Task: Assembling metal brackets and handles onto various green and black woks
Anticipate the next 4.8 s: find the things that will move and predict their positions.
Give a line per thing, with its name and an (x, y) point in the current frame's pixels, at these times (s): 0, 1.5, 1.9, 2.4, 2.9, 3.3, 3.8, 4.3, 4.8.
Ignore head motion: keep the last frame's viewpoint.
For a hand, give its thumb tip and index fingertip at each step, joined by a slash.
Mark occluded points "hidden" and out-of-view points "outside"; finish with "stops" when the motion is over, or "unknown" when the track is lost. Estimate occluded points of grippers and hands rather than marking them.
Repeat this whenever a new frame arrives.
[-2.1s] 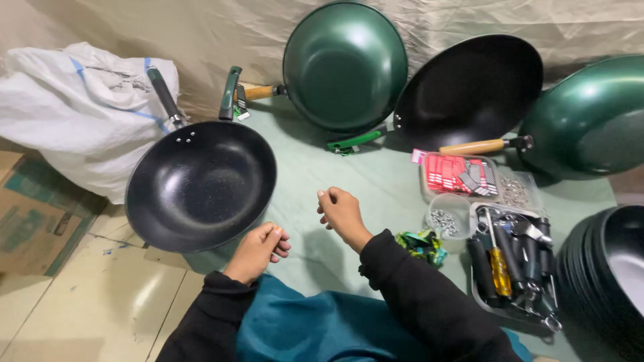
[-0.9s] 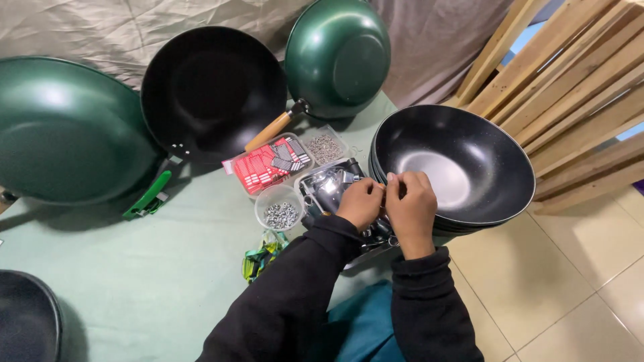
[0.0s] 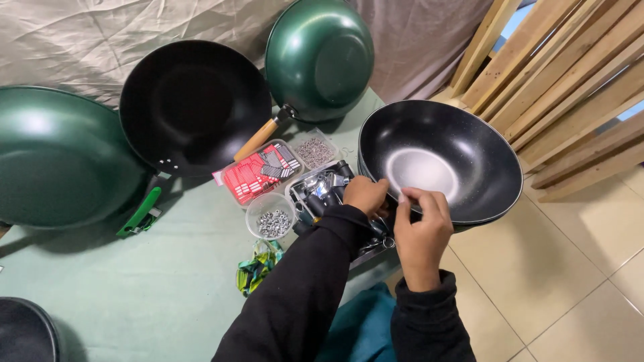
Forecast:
black wok without handle: (441, 161) (439, 140) (444, 133) (438, 131) (429, 127) (400, 120) (308, 131) (208, 172) (159, 241)
left hand: (387, 184)/(382, 201) (382, 184)/(379, 201) (372, 183)/(372, 187) (367, 184)/(372, 181) (359, 193)/(360, 181) (339, 197)/(341, 191) (269, 222)/(269, 208) (188, 274)/(190, 262) (153, 335)/(169, 332)
right hand: (400, 195)/(401, 191) (416, 204)/(413, 220) (412, 205)/(412, 219) (416, 198)/(397, 211) (396, 208)/(402, 220) (375, 207)/(381, 214) (311, 223)/(317, 227) (231, 265)/(238, 260) (196, 318)/(191, 329)

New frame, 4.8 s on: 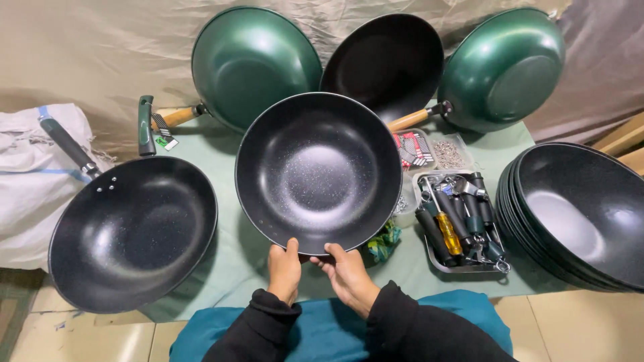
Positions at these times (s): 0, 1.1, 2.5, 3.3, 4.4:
black wok without handle: (318, 173) (304, 197) (305, 202) (300, 197) (298, 195)
left hand: (292, 243)/(299, 247) (275, 249)/(281, 252) (250, 223)/(233, 209) (283, 216)/(270, 192) (454, 171)/(452, 179)
right hand: (329, 247)/(322, 252) (305, 254)/(298, 260) (328, 268)/(336, 260) (376, 235)/(378, 232) (460, 171)/(463, 175)

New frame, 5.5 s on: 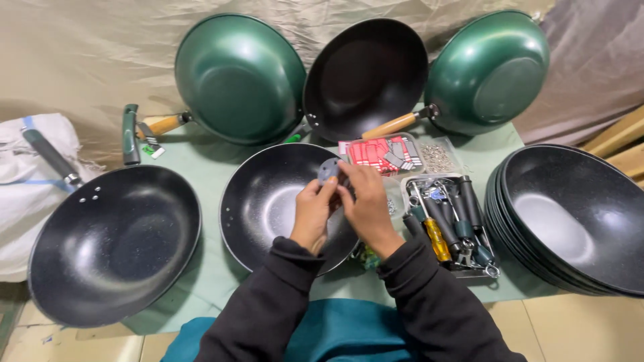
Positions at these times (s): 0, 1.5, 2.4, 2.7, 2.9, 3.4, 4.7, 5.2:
metal handle bracket: (329, 172) (286, 214) (288, 219) (283, 216) (285, 211) (283, 222) (282, 219) (276, 217)
left hand: (334, 179)/(337, 181) (277, 225)/(284, 210) (273, 224)/(300, 229) (282, 229)/(292, 229) (276, 223)/(285, 230) (270, 217)/(277, 231) (280, 221)/(289, 215) (272, 218)/(283, 212)
right hand: (335, 187)/(336, 163) (279, 227)/(280, 206) (277, 226)/(280, 207) (290, 204)/(297, 191) (302, 197)/(301, 197) (293, 227)/(296, 228) (288, 215)/(289, 213) (295, 210)/(290, 205)

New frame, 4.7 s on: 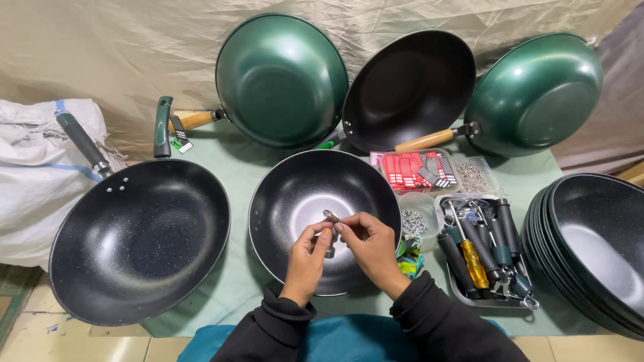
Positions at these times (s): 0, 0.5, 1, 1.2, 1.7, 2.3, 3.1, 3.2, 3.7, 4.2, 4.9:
metal handle bracket: (331, 231) (325, 228) (328, 229) (330, 227) (334, 231) (340, 222) (327, 222) (327, 221) (328, 221) (323, 224) (316, 226)
left hand: (330, 234)/(337, 227) (321, 230)/(332, 225) (325, 233)/(335, 230) (326, 227)/(332, 235) (330, 230)/(337, 239) (335, 239)/(329, 222) (311, 223)/(311, 207) (312, 222)/(312, 206) (320, 225)/(303, 201) (328, 226)/(323, 212) (314, 222)/(310, 206)
right hand: (339, 229)/(340, 226) (349, 224)/(343, 218) (339, 230)/(336, 224) (342, 226)/(338, 222) (339, 225)/(335, 223) (358, 211)/(349, 209) (330, 240)/(340, 209) (330, 238)/(340, 209) (328, 238)/(340, 207) (325, 243)/(335, 210) (331, 235)/(331, 221)

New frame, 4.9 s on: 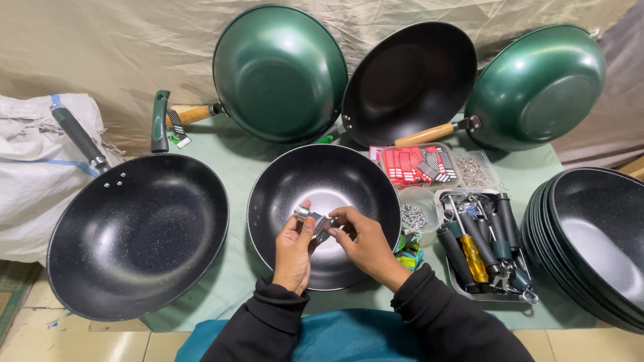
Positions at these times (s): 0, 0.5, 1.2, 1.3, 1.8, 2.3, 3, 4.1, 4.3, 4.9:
metal handle bracket: (315, 221) (318, 223) (322, 227) (322, 227) (332, 223) (330, 222) (317, 219) (279, 213) (275, 213) (255, 211)
left hand: (313, 218)/(309, 201) (308, 216)/(302, 199) (326, 231)/(324, 201) (326, 233)/(321, 202) (317, 219)/(327, 220) (321, 220)/(319, 212) (331, 220)/(326, 218) (286, 215)/(288, 209) (289, 220)/(284, 213) (257, 225)/(256, 214)
right hand: (330, 231)/(331, 216) (340, 223)/(335, 219) (328, 226)/(324, 218) (328, 227)/(325, 222) (343, 209)/(344, 209) (344, 211)/(341, 198) (337, 218)/(335, 208) (326, 251)/(324, 245) (324, 277)/(325, 266) (335, 286)/(335, 272)

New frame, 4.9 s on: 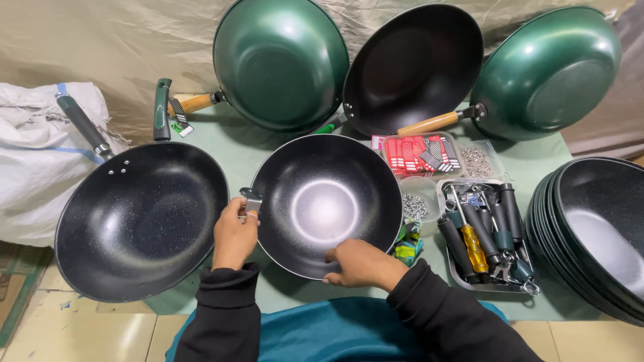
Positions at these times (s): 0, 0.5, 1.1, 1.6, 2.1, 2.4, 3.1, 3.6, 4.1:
metal handle bracket: (251, 202) (244, 214) (245, 215) (241, 220) (237, 220) stops
left hand: (252, 216)/(251, 205) (242, 222)/(242, 215) (250, 220)/(232, 199) (244, 217)/(237, 216) (236, 217)/(239, 221) (247, 216)/(241, 219) (250, 209)/(244, 213) (247, 211)/(243, 215) (245, 213)/(240, 214)
right hand: (330, 277)/(331, 264) (337, 280)/(338, 266) (341, 280)/(342, 264) (342, 281)/(344, 264) (343, 281)/(344, 264) (343, 281)/(343, 263) (367, 230)/(360, 222) (432, 176)/(430, 169) (426, 195)/(420, 195)

